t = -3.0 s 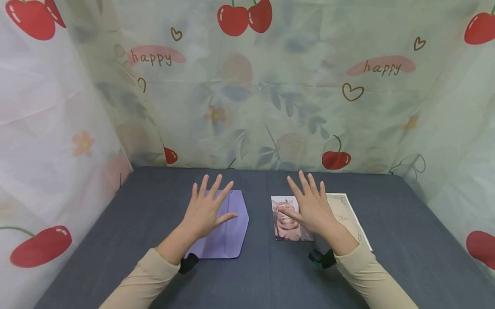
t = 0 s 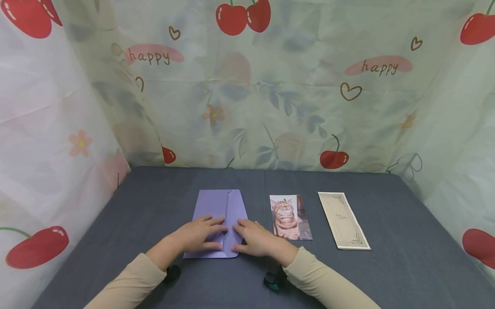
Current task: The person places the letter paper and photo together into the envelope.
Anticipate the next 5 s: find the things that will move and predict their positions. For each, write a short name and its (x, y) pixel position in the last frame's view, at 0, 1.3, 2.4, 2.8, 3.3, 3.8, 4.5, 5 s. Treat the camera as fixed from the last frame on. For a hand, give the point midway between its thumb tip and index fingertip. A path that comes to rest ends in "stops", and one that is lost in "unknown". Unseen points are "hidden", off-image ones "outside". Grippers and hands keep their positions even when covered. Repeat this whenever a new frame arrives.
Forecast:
right hand: (234, 233) (234, 234) (263, 217) (280, 211) (299, 206) (302, 210) stops

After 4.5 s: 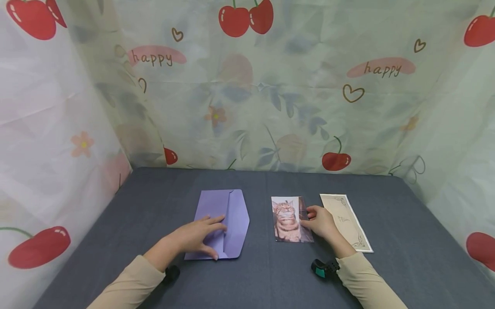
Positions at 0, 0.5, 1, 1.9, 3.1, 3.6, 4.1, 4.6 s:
cat photo: (292, 218) (292, 218) (292, 216) (290, 211) (280, 212) (274, 213) (266, 216) (260, 218)
right hand: (302, 214) (303, 214) (305, 209) (304, 203) (295, 203) (289, 204) (281, 206) (274, 208)

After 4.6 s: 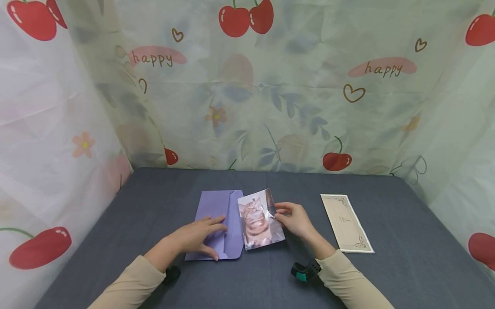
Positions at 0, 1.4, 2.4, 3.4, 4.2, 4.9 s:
cat photo: (261, 219) (248, 221) (240, 221) (237, 221) (235, 222) (233, 223)
right hand: (274, 209) (262, 211) (253, 212) (248, 212) (244, 213) (241, 214)

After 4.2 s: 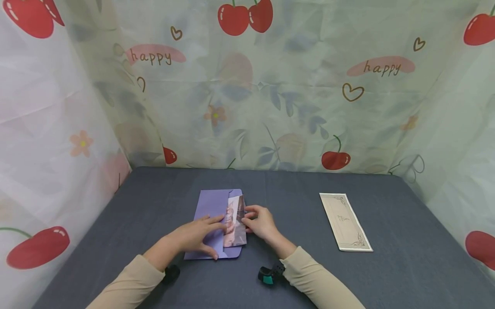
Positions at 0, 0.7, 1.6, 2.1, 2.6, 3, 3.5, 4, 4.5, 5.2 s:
right hand: (243, 212) (240, 213) (237, 214) (235, 214) (233, 214) (232, 214) (230, 215) (229, 215) (229, 215) (235, 215)

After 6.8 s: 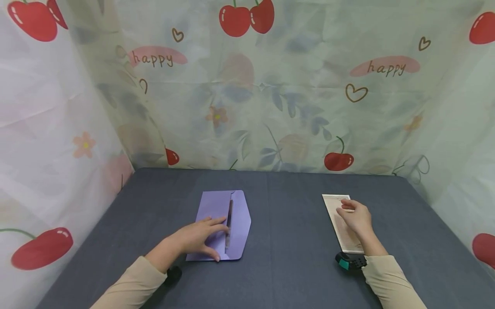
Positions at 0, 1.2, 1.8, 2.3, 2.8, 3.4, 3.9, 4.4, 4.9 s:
folded cream letter paper: (346, 223) (346, 225) (343, 224) (336, 220) (330, 215) (320, 214) (311, 215) (305, 214) (295, 215)
right hand: (336, 203) (350, 214) (350, 213) (343, 208) (339, 201) (328, 200) (319, 200) (313, 200) (302, 200)

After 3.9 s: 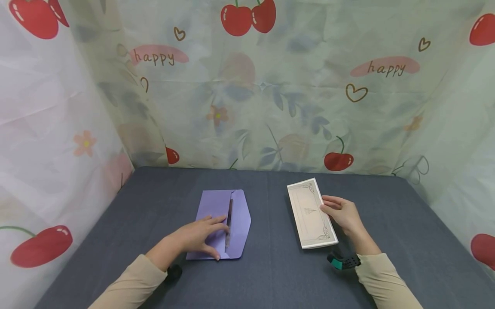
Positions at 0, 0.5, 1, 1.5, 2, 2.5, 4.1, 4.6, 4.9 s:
folded cream letter paper: (312, 214) (305, 214) (295, 214) (286, 216) (279, 216) (270, 216) (253, 219) (250, 219) (248, 219)
right hand: (319, 199) (313, 199) (302, 199) (294, 200) (287, 201) (278, 200) (263, 204) (260, 204) (257, 204)

